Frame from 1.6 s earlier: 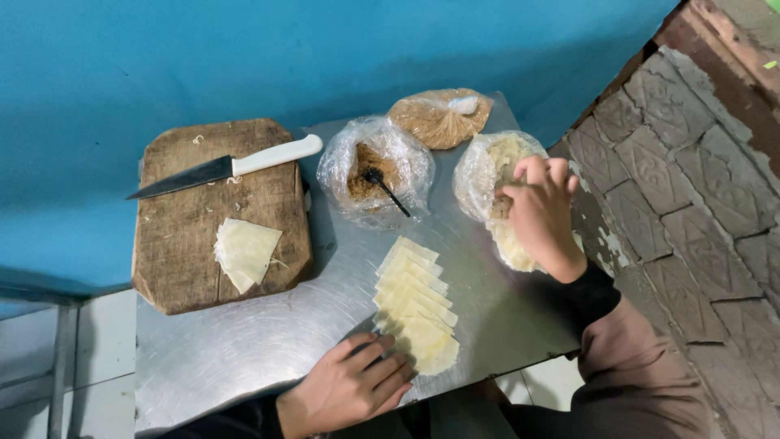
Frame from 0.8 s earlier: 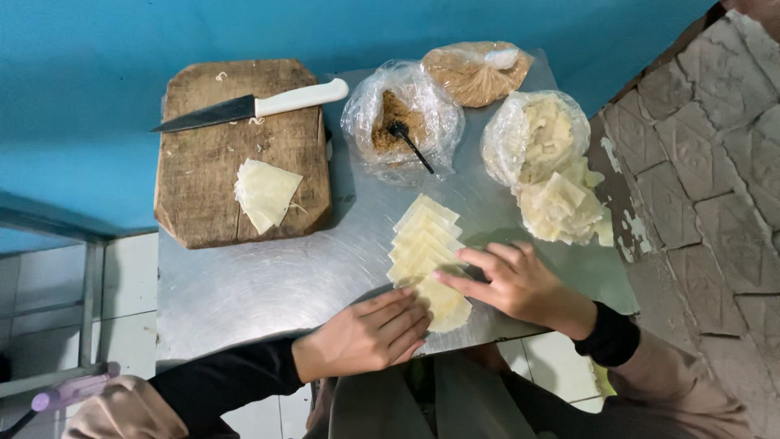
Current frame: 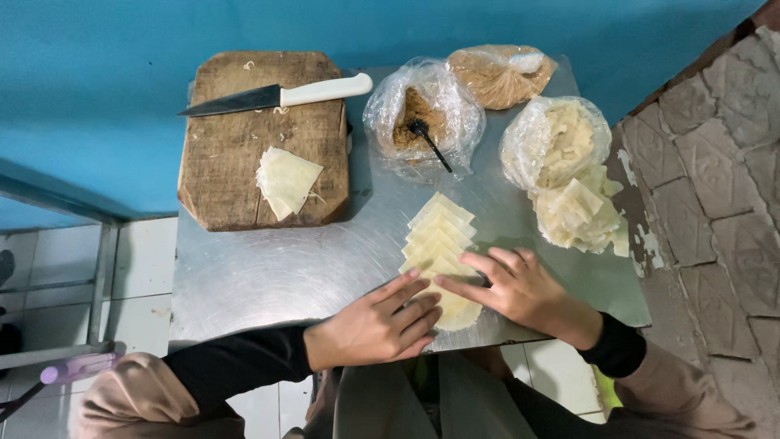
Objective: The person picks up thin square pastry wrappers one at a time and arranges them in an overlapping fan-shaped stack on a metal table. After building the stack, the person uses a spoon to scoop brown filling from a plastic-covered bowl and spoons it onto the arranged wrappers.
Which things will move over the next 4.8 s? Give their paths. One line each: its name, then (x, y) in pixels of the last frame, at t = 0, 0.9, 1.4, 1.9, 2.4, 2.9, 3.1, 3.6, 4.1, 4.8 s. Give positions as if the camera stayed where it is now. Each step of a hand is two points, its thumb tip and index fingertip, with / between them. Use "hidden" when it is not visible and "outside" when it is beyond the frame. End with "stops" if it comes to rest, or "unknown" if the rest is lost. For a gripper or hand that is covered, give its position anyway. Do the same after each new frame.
right hand: (481, 278)/(439, 275) (496, 255)/(451, 254) (487, 250)/(441, 243) (493, 232)/(445, 229) (484, 243)/(444, 228) (569, 164)/(545, 163) (565, 171)/(546, 169) (576, 169)/(550, 171) (577, 174)/(553, 169) (586, 166)/(563, 157)

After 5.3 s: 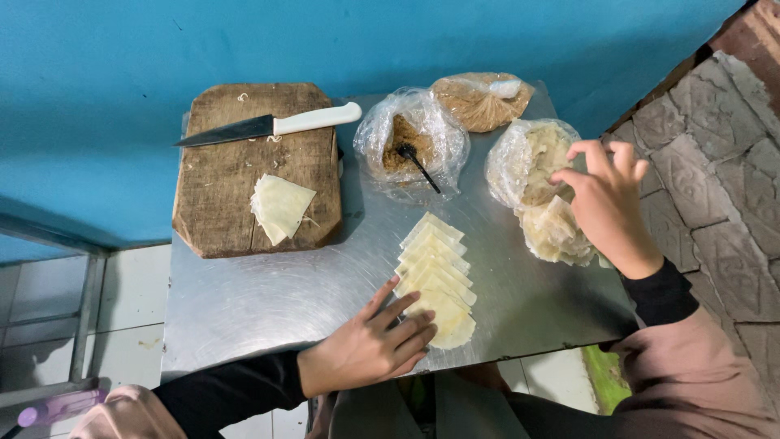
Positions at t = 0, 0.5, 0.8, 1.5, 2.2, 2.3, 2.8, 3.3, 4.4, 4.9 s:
right hand: (586, 187)/(557, 182) (587, 189)/(554, 189) (584, 193)/(552, 193) (482, 250)/(446, 254) (476, 250)/(440, 239) (479, 250)/(445, 237) (482, 251)/(431, 238) (492, 241)/(443, 233) (487, 241)/(440, 224) (568, 173)/(550, 159)

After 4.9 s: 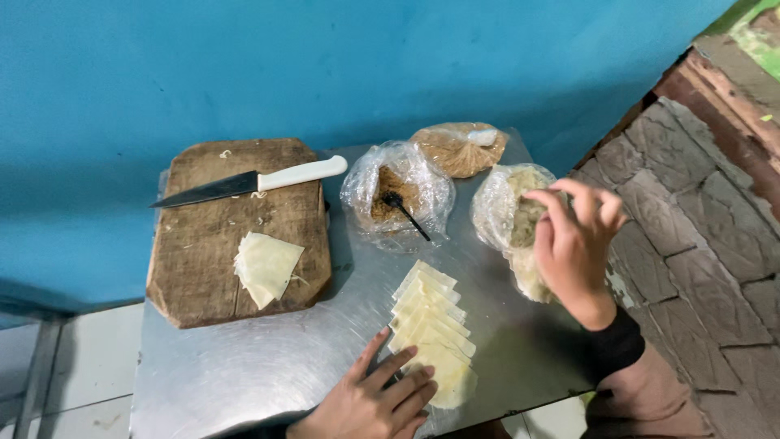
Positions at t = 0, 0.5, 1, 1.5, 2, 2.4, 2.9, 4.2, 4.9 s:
left hand: (421, 419)/(429, 385) (429, 428)/(431, 385) (428, 425)/(432, 388) (427, 428)/(431, 388) (422, 431)/(429, 387) (422, 426)/(431, 387) (418, 425)/(427, 388) (408, 425)/(414, 392) (408, 421)/(418, 388)
right hand: (550, 214)/(531, 202) (533, 216)/(527, 208) (538, 209)/(528, 218) (548, 202)/(531, 204) (443, 288)/(422, 261) (442, 306)/(425, 270) (505, 242)/(495, 225) (511, 264)/(510, 259) (500, 264)/(492, 240)

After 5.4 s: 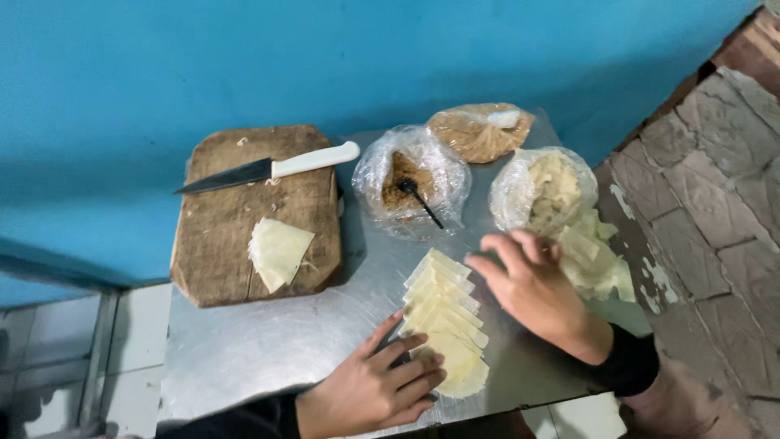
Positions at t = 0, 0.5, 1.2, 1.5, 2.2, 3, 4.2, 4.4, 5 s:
small black plastic spoon: (422, 201) (422, 201) (416, 188) (412, 173) (415, 172) (441, 170) (436, 170) (437, 170) (435, 176)
left hand: (429, 405)/(437, 372) (434, 398)/(440, 368) (417, 375)/(433, 360) (415, 372)/(436, 357) (425, 377)/(444, 364) (419, 376)/(437, 360) (416, 366)/(438, 352) stops
right hand: (492, 276)/(474, 261) (466, 243)/(436, 222) (427, 201)/(419, 190) (424, 182)/(421, 168) (431, 183)/(426, 170) (446, 163)/(441, 161) (449, 160)/(440, 160) (449, 160)/(440, 162) (445, 170)/(437, 166)

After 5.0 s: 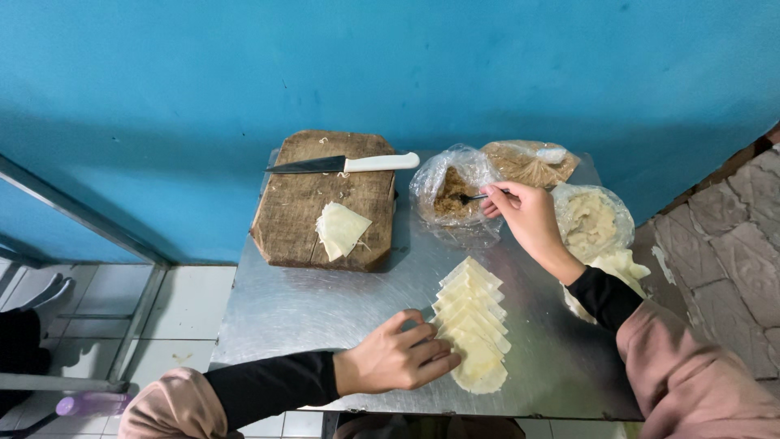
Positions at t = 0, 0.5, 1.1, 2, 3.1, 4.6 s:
small black plastic spoon: (480, 196) (489, 204) (505, 365) (496, 379) (516, 257) (500, 239)
left hand: (437, 363)/(458, 353) (435, 364)/(457, 355) (440, 375)/(451, 367) (444, 377)/(449, 363) (439, 382)/(451, 367) (441, 375)/(450, 361)
right hand: (490, 192)/(483, 189) (515, 197)/(503, 197) (546, 367)/(528, 362) (536, 404)/(532, 391) (541, 279)/(539, 260) (536, 231)/(518, 235)

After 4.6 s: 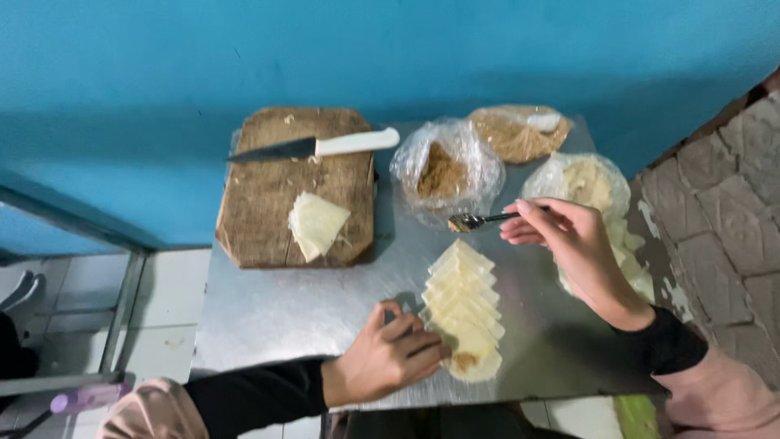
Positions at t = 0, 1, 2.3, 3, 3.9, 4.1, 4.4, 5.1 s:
small black plastic spoon: (490, 218) (492, 361) (472, 194) (451, 177) (487, 244) (507, 325) (493, 357) (497, 362)
right hand: (529, 208)/(510, 212) (529, 384)/(520, 372) (482, 206)/(481, 194) (458, 178)/(456, 168) (535, 243)/(519, 239) (549, 325)/(534, 315) (528, 374)/(520, 357) (526, 377)/(523, 364)

